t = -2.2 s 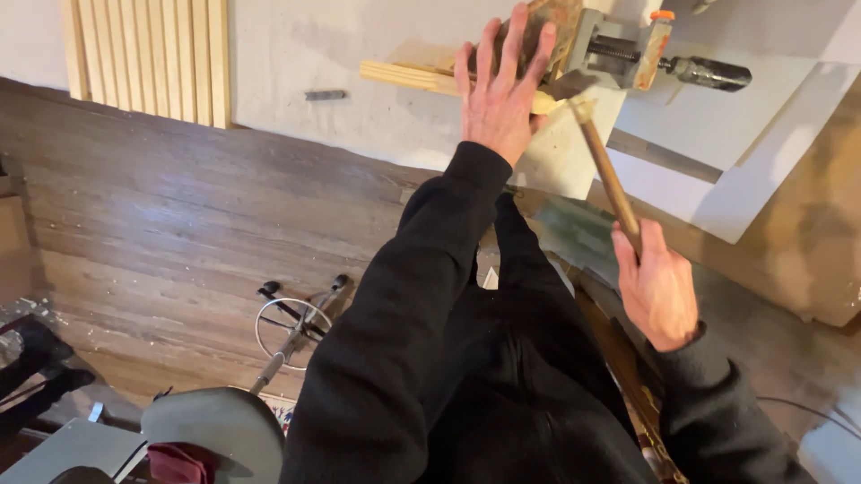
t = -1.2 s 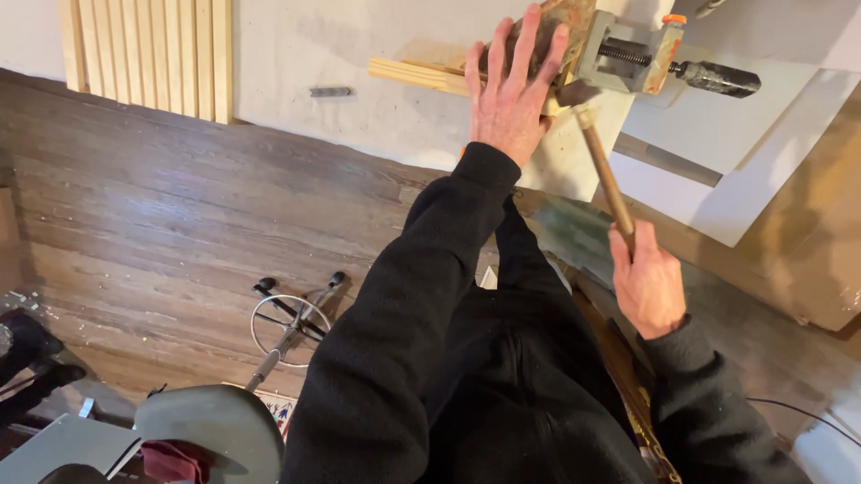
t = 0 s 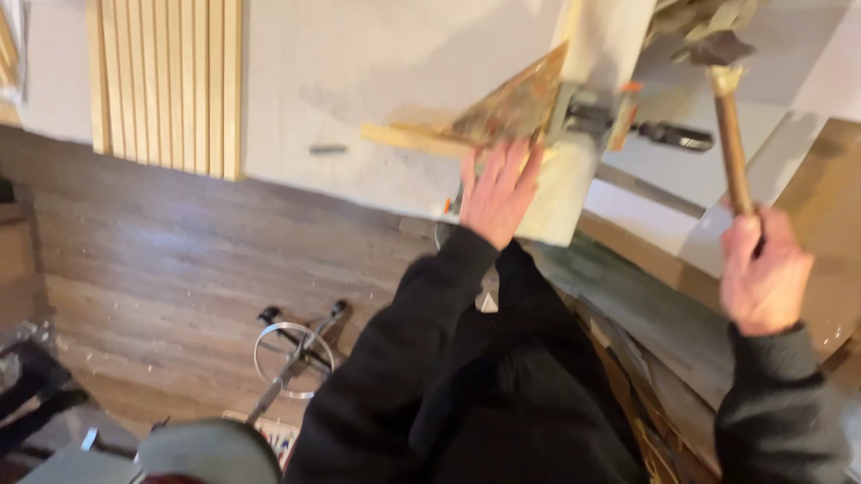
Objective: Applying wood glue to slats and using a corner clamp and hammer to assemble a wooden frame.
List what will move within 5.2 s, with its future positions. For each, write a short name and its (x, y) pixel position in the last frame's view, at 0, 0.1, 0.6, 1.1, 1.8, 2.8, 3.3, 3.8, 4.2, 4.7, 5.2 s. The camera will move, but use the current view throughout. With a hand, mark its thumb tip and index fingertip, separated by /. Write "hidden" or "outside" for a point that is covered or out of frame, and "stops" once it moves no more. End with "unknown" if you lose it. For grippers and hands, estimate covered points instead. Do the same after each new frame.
wooden-handled hammer: (730, 132) (771, 44) hidden hidden hidden hidden hidden hidden hidden hidden hidden
paint-stained triangular block: (518, 105) (518, 105) (518, 105) (518, 105) (518, 105) (518, 105) (499, 105) (467, 65) (455, 89) stops
L-shaped joined wooden slats: (570, 27) (570, 27) (570, 27) (570, 27) (570, 27) (570, 27) (570, 27) (570, 27) (570, 27) (570, 27) (564, 52)
black clamp screw handle: (677, 136) (677, 136) (677, 136) (621, 168) (653, 168) (652, 160) (652, 160) (652, 160) (655, 170) (681, 152) (681, 152)
black clamp screw handle: hidden hidden (442, 266) (439, 278) (446, 283) hidden hidden (456, 275) (448, 289) (467, 299) (467, 299)
left hand: (528, 186)/(536, 144) (519, 194)/(524, 160) (458, 267)/(428, 253) (449, 271)/(439, 290) (458, 294)/(437, 288) (493, 186)/(427, 148) (496, 169)/(464, 102) (465, 126)/(426, 67) (461, 305)/(439, 297) (454, 280)/(430, 262) (492, 209)/(479, 182)
right hand: (749, 217)/(736, 211) (779, 134)/(786, 131) outside/(712, 2) (601, 173)/(624, 193) (658, 150)/(656, 194) (665, 147)/(682, 133) (650, 100)/(663, 80) (671, 120)/(667, 121) (670, 171)/(656, 195) (654, 195)/(672, 143) (548, 83)/(570, 72)

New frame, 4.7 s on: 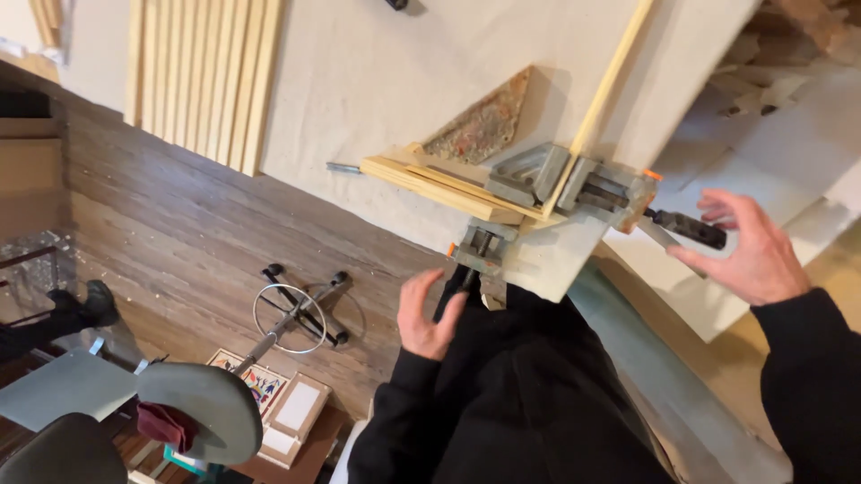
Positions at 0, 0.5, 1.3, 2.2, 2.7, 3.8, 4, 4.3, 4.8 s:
L-shaped joined wooden slats: (576, 148) (611, 138) (363, 375) outside outside (188, 477) (183, 275) (165, 131) (205, 62)
left hand: (459, 294)/(439, 272) (509, 240)/(501, 213) (386, 285)/(377, 279) (121, 472)/(29, 483) (150, 441)/(33, 470) (226, 427)/(160, 418) (155, 311)/(110, 301) (159, 212)/(136, 204) (196, 129)/(180, 120)
right hand: (677, 247)/(709, 198) (593, 113)/(619, 104) (538, 167)/(572, 134) (170, 452)/(136, 394) outside/(174, 439) outside outside/(548, 354) (515, 399)/(495, 299) (280, 343)/(307, 269)

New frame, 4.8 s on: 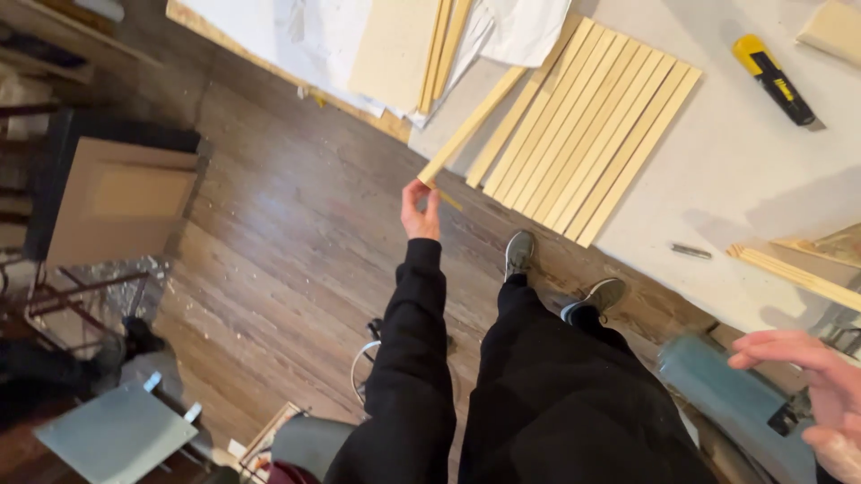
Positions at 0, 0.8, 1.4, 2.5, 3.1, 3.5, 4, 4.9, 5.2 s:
L-shaped joined wooden slats: (461, 134) (496, 101) (500, 60) stops
yellow and black utility knife: (775, 82) (775, 82) (775, 82) (775, 82) (775, 82) (768, 69) outside outside outside
left hand: (436, 189)/(424, 179) (492, 145)/(483, 120) (512, 165)/(503, 125) (631, 251)/(704, 230) (731, 160)/(774, 115) (740, 73)/(756, 64) outside (847, 278)/outside (849, 276)/outside
right hand: (808, 424)/(758, 349) (635, 293)/(618, 283) (625, 276)/(633, 254) (596, 311)/(603, 270) (824, 376)/(787, 374) outside outside outside outside

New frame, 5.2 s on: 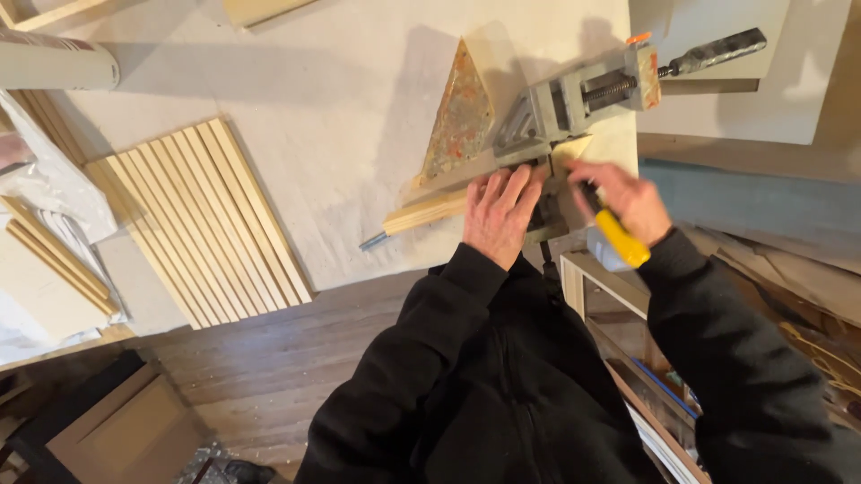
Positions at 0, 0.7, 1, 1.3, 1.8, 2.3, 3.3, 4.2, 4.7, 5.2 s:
yellow and black utility knife: (612, 226) (615, 222) (629, 218) (628, 208) (630, 215) (630, 216) (677, 264) (535, 349) (365, 146) (223, 65)
left hand: (528, 198)/(541, 167) (529, 202)/(543, 165) (530, 202)/(541, 170) (531, 205)/(541, 173) (533, 208)/(544, 175) (535, 205)/(544, 175) (588, 267)/(579, 240) (356, 326)/(373, 352) (372, 359)/(392, 371) (383, 388)/(411, 402)
right hand: (581, 194)/(574, 179) (580, 193)/(574, 177) (586, 188)/(582, 172) (590, 175)/(592, 163) (590, 176)/(596, 163) (594, 172)/(599, 161) (628, 245)/(630, 235) (518, 334)/(516, 320) (383, 167)/(386, 131) (255, 71)/(224, 49)

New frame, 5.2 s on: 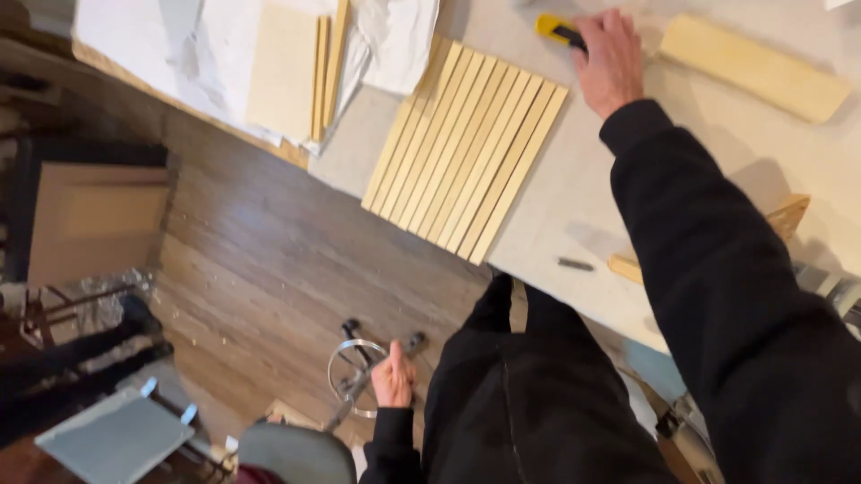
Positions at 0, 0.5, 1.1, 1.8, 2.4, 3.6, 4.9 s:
yellow and black utility knife: (572, 34) (533, 74) (533, 74) (533, 74) (533, 74) hidden hidden
pale wooden slat: (494, 163) (494, 163) (494, 163) (494, 163) (494, 163) (470, 204) (498, 187)
left hand: (396, 348)/(408, 377) (417, 383)/(444, 316) (389, 370)/(383, 301) (451, 276)/(443, 259) (466, 271)/(454, 259) (448, 315)/(425, 297) (486, 289)/(476, 267)
right hand: (574, 55)/(576, 23) (388, 311)/(354, 259) (315, 343)/(317, 301) (470, 235)/(475, 211) (547, 102)/(538, 82) (518, 161)/(522, 153) (547, 129)/(554, 99)

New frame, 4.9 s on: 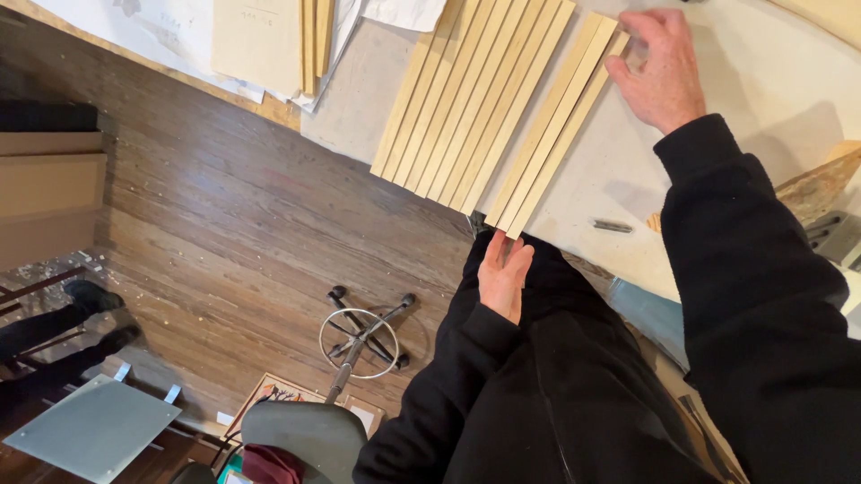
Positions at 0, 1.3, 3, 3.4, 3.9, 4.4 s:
pale wooden slat: (504, 104) (504, 104) (488, 105) (482, 95) stops
left hand: (527, 252)/(507, 227) (503, 237)/(476, 213) (474, 229)/(445, 205) (471, 228)/(437, 207) (532, 212)/(532, 180) (522, 184)/(483, 139)
right hand: (611, 60)/(623, 21) (587, 43)/(591, 9) (554, 21)/(563, 17) (591, 29)/(594, 2) (608, 183)/(605, 169) (580, 181)/(578, 169)

